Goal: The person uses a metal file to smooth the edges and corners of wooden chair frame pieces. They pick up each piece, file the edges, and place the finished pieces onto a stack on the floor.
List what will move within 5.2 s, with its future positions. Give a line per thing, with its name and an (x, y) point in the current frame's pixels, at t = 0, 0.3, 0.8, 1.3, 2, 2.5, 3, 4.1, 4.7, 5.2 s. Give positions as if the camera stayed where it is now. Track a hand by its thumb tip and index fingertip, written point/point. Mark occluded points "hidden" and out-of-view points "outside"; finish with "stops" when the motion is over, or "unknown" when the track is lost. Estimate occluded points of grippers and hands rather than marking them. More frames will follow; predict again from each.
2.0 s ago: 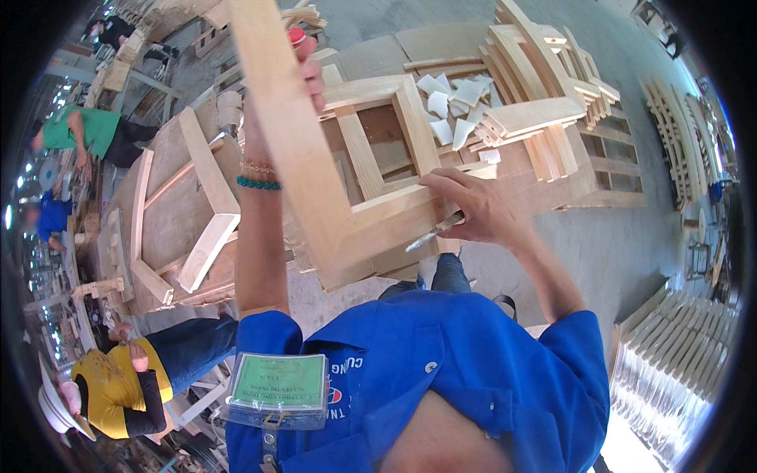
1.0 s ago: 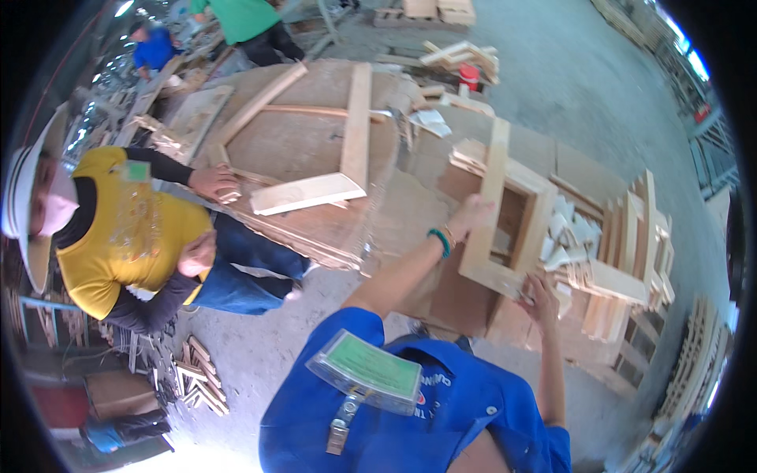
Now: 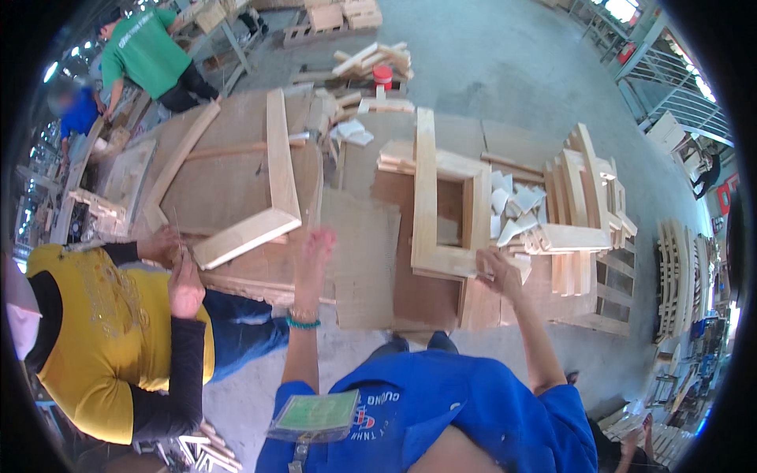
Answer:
metal file: (475, 273) (474, 269) (491, 287) (522, 246) (572, 169) (522, 203) (546, 215) (553, 224) (552, 218) (540, 220)
L-shaped wooden chair frame piece: (425, 201) (422, 193) (428, 202) (459, 214) stops
L-shaped wooden chair frame piece: (280, 168) (280, 168) (280, 159) (316, 86) (455, 112) (442, 116) (463, 121) (474, 135) (478, 131) (460, 131)
left hand: (325, 234)/(330, 230) (273, 168)/(259, 163) (298, 160)/(281, 167) (323, 66)/(322, 72) (420, 82)/(423, 76) (409, 89)/(414, 86) (431, 90)/(428, 83) (454, 107)/(439, 95) (461, 106)/(435, 97) (443, 105)/(424, 99)
right hand: (479, 280)/(483, 251) (477, 277)/(479, 240) (487, 291)/(499, 261) (534, 259)/(523, 243) (578, 223)/(584, 193) (539, 246)/(539, 219) (561, 263)/(564, 235) (568, 261)/(568, 240) (567, 258)/(569, 232) (565, 262)/(559, 235)

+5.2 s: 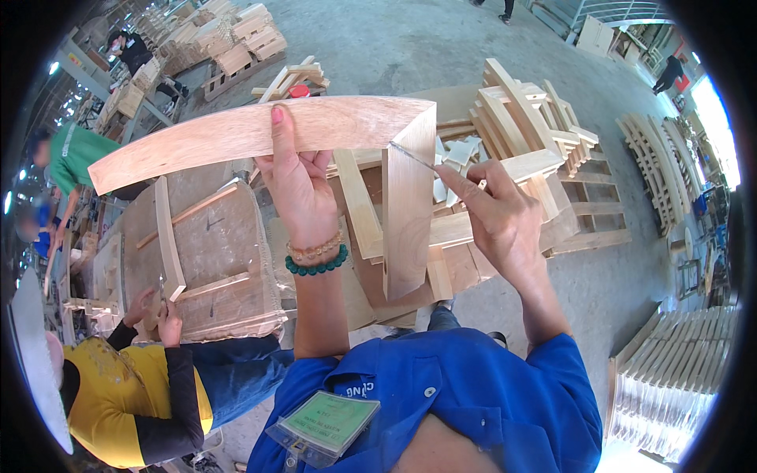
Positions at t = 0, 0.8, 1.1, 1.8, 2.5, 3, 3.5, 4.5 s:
metal file: (423, 163) (437, 123) (424, 107) (437, 106) (456, 93) (464, 111) (452, 118) (419, 195)
L-shaped wooden chair frame piece: (307, 124) (274, 84) (260, 66) (265, 68) (296, 54) (312, 70) (318, 84) (288, 170)
left hand: (277, 113)/(273, 114) (213, 82)/(230, 76) (183, 72)/(204, 65) (197, 73)/(209, 64) (221, 53)/(240, 45) (255, 57)/(250, 59) (267, 66)/(283, 64) (250, 123)/(251, 141)
right hand: (475, 192)/(449, 168) (500, 169)/(475, 136) (498, 153)/(464, 118) (512, 159)/(474, 116) (529, 145)/(499, 112) (520, 157)/(489, 119) (510, 143)/(484, 122) (470, 217)/(446, 197)

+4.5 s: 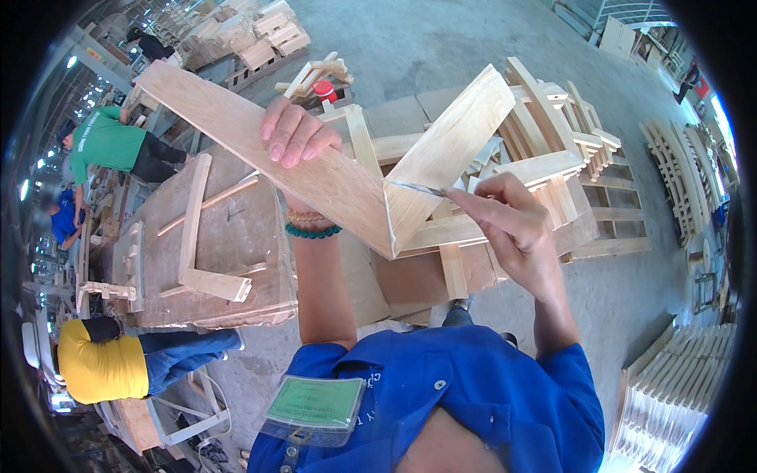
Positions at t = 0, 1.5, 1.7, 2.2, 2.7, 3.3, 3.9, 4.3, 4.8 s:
metal file: (431, 192) (557, 214) (537, 219) (562, 238) (515, 271) (581, 166) (578, 166) (566, 181) (479, 248)
L-shaped wooden chair frame piece: (302, 163) (285, 158) (287, 167) (444, 221) (452, 239) (547, 134) (547, 135) (552, 139) (552, 139)
left hand: (264, 118)/(265, 135) (279, 139)/(304, 155) (277, 144)/(299, 162) (459, 214)/(430, 219) (473, 227)/(449, 225) (455, 223)/(452, 212) (437, 237)/(430, 225) (425, 250)/(419, 237) (417, 271)/(410, 257)
right hand: (482, 216)/(456, 194) (526, 226)/(512, 225) (519, 228)/(508, 221) (561, 235)/(557, 219) (511, 270)/(508, 263) (578, 164)/(576, 169) (579, 163)/(580, 167) (565, 184)/(568, 181) (491, 257)/(481, 254)

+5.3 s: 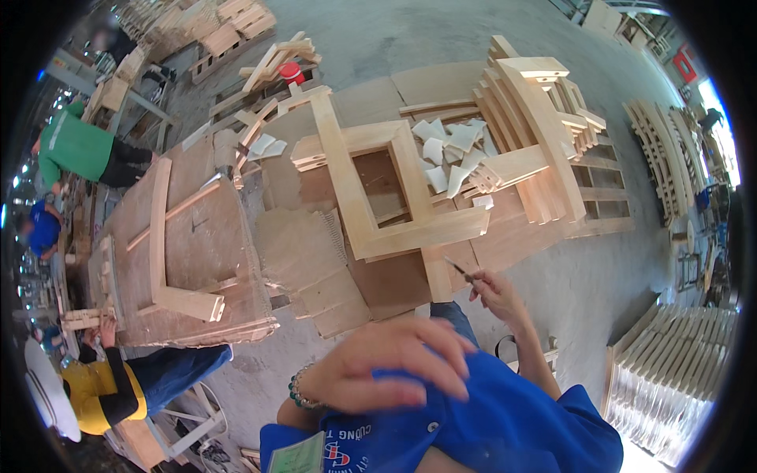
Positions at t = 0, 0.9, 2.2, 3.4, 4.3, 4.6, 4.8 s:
metal file: (462, 273) (456, 270) (380, 260) (568, 263) (566, 288) (572, 270) (554, 267)
L-shaped wooden chair frame piece: (157, 236) (157, 236) (163, 238) (362, 198) (184, 403) (190, 382) (194, 387)
left hand: (417, 408)/(451, 386) outside (174, 245)/(160, 235) (122, 357)/(128, 296) (140, 417)/(132, 362) (123, 396)/(120, 354) (126, 398)/(122, 355)
right hand: (476, 282)/(469, 281) (471, 276)/(463, 273) (390, 269)/(388, 267) (567, 292)/(558, 282) (569, 302)/(563, 289) (572, 295)/(565, 281) (554, 292)/(546, 279)

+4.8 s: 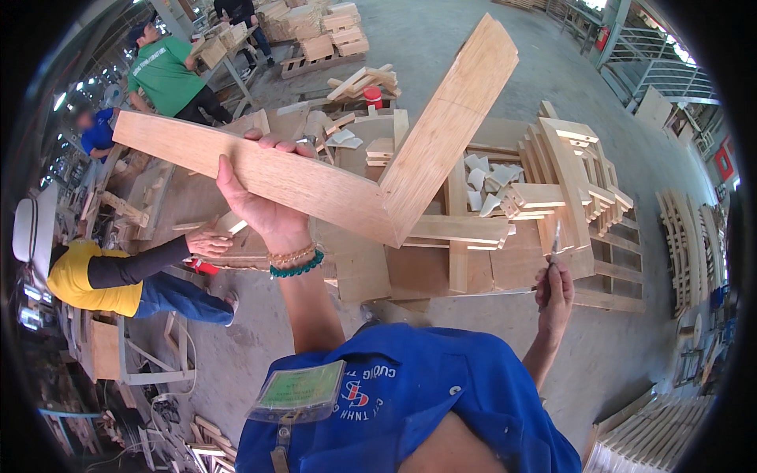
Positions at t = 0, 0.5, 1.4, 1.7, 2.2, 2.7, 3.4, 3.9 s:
metal file: (555, 246) (420, 214) (314, 217) (308, 284) (383, 248) (497, 201) (518, 202) (529, 202)
L-shaped wooden chair frame piece: (290, 183) (272, 195) (211, 248) (214, 247) (241, 210) (290, 176) (321, 212) (386, 209)
left hand: (219, 167)/(250, 138) (202, 196)/(231, 162) (133, 306)/(131, 262) (140, 298)/(139, 259) (147, 261)/(165, 202) (233, 187)/(262, 168) (331, 170)/(328, 183) (327, 203)/(297, 166)
right hand: (554, 267)/(549, 257) (478, 243)/(446, 215) (387, 243)/(337, 225) (376, 274)/(327, 267) (433, 258)/(407, 235) (513, 227)/(503, 207) (482, 252)/(466, 254) (507, 207)/(500, 217)

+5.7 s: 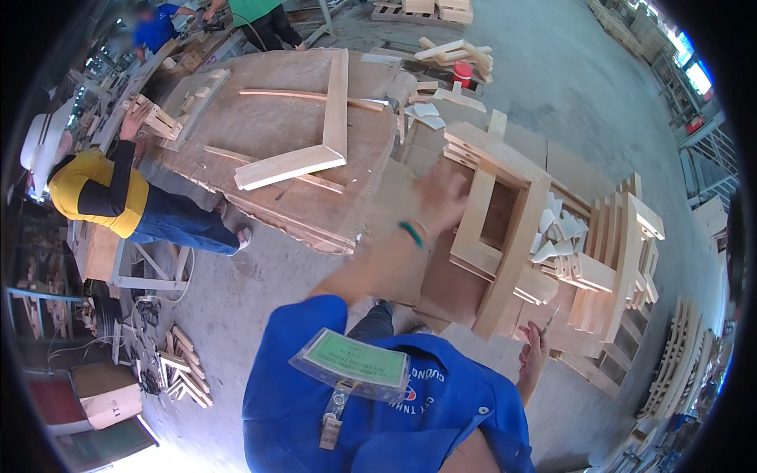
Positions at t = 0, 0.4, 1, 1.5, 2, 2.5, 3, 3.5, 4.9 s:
metal file: (548, 323) (544, 303) (542, 275) (552, 188) (527, 215) (538, 250) (538, 238) (565, 235) (436, 330)
L-shaped wooden chair frame piece: (336, 116) (322, 106) (347, 74) (511, 187) (537, 288) (562, 292) (563, 311) (565, 294) hidden
left hand: (472, 211)/(460, 180) (333, 108)/(315, 107) (352, 77)/(351, 83) (355, 91)/(365, 86) (364, 122)/(368, 110) (372, 114)/(382, 105) (389, 112)/(400, 95) (380, 106)/(400, 91) unknown
right hand: (534, 326)/(530, 321) (531, 310)/(528, 304) (537, 294)/(537, 280) (557, 251)/(569, 223) (536, 269)/(542, 246) (541, 295)/(551, 277) (552, 292)/(557, 269) (562, 289)/(575, 270) (490, 345)/(479, 337)

